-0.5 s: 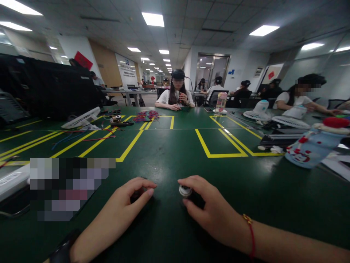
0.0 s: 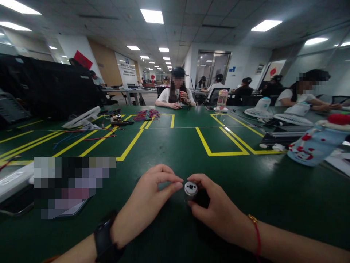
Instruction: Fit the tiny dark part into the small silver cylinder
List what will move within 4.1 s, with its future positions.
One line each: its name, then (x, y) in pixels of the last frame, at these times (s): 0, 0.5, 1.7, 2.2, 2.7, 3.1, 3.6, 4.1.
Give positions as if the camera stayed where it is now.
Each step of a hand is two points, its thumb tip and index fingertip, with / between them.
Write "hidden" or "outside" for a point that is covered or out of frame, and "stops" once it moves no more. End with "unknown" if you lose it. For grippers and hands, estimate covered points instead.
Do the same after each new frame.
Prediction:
small silver cylinder: (190, 192) (257, 170) hidden hidden (262, 175) (188, 189) (194, 189) (298, 178)
tiny dark part: (183, 191) (181, 196) hidden hidden hidden (189, 183) (185, 189) (181, 196)
left hand: (183, 183)/(186, 186) (148, 188)/(151, 177) (146, 186)/(148, 184) (143, 188)/(146, 185) (143, 187)/(147, 184) (180, 187)/(183, 179) (185, 192)/(190, 194) (143, 184)/(146, 173)
right hand: (194, 203)/(187, 184) (258, 176)/(259, 160) unknown

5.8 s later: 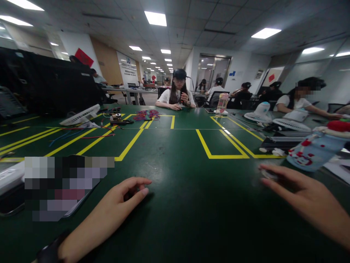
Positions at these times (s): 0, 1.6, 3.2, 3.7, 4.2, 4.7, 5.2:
small silver cylinder: (265, 176) (303, 184) hidden hidden (263, 180) (187, 193) (186, 195)
tiny dark part: (181, 199) (181, 199) hidden hidden hidden (188, 185) (188, 186)
left hand: (149, 189)/(151, 182) (144, 192)/(149, 188) (142, 191)/(146, 191) (142, 192)/(146, 193) (145, 191)/(149, 193) (153, 191)/(158, 188) (180, 194)/(184, 186)
right hand: (255, 184)/(249, 169) (278, 182)/(294, 160) unknown

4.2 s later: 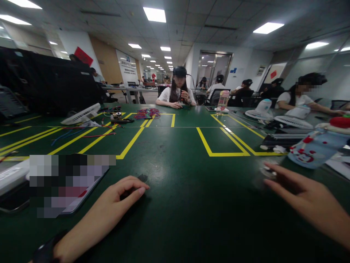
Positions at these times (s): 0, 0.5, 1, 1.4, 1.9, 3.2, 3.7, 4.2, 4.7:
small silver cylinder: (264, 177) (188, 190) (187, 192) (187, 193) (187, 193) (191, 174) (197, 195) (201, 198) (190, 194)
tiny dark part: hidden (188, 182) (189, 183) (188, 184) (188, 184) (209, 166) (205, 169) (202, 172) hidden
left hand: (146, 189)/(150, 190) (154, 188)/(159, 186) (181, 191)/(185, 184) (185, 195)/(190, 185) (182, 199)/(187, 181) (179, 164)/(194, 178) (181, 180)/(219, 227) (191, 197)/(204, 202) (187, 203)/(189, 196)
right hand: (259, 187)/(253, 167) (190, 199)/(183, 178) (194, 188)/(182, 180) (190, 183)/(183, 185) (193, 204)/(184, 181) (218, 173)/(202, 158) (205, 180)/(187, 167) (209, 205)/(193, 162) (197, 203)/(183, 179)

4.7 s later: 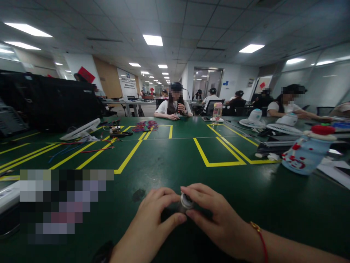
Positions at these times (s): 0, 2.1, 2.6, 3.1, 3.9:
small silver cylinder: (185, 205) (280, 188) (280, 188) (280, 188) (270, 185)
left hand: (185, 217)/(187, 208) (147, 210)/(153, 201) (146, 210)/(153, 205) (149, 210)/(155, 204) (149, 214)/(155, 204)

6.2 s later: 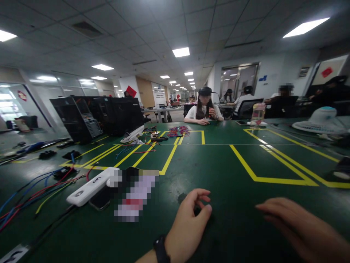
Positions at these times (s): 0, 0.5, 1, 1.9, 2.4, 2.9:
small silver cylinder: hidden outside outside (242, 224) (244, 225) (247, 231)
left hand: (209, 206)/(210, 193) (210, 203)/(211, 194) (211, 204)/(211, 195) (220, 214)/(222, 203) (234, 206)/(237, 208) (223, 230)/(236, 226)

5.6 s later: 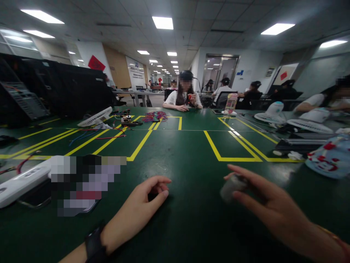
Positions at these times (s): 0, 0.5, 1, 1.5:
small silver cylinder: (232, 188) (199, 199) (202, 200) (287, 181)
left hand: (168, 190)/(171, 182) (198, 192)/(204, 191) (191, 203)/(196, 201) (159, 183)/(162, 175)
right hand: (229, 197)/(222, 171) (199, 215)/(197, 180) (204, 213)/(199, 195) (283, 185)/(287, 173)

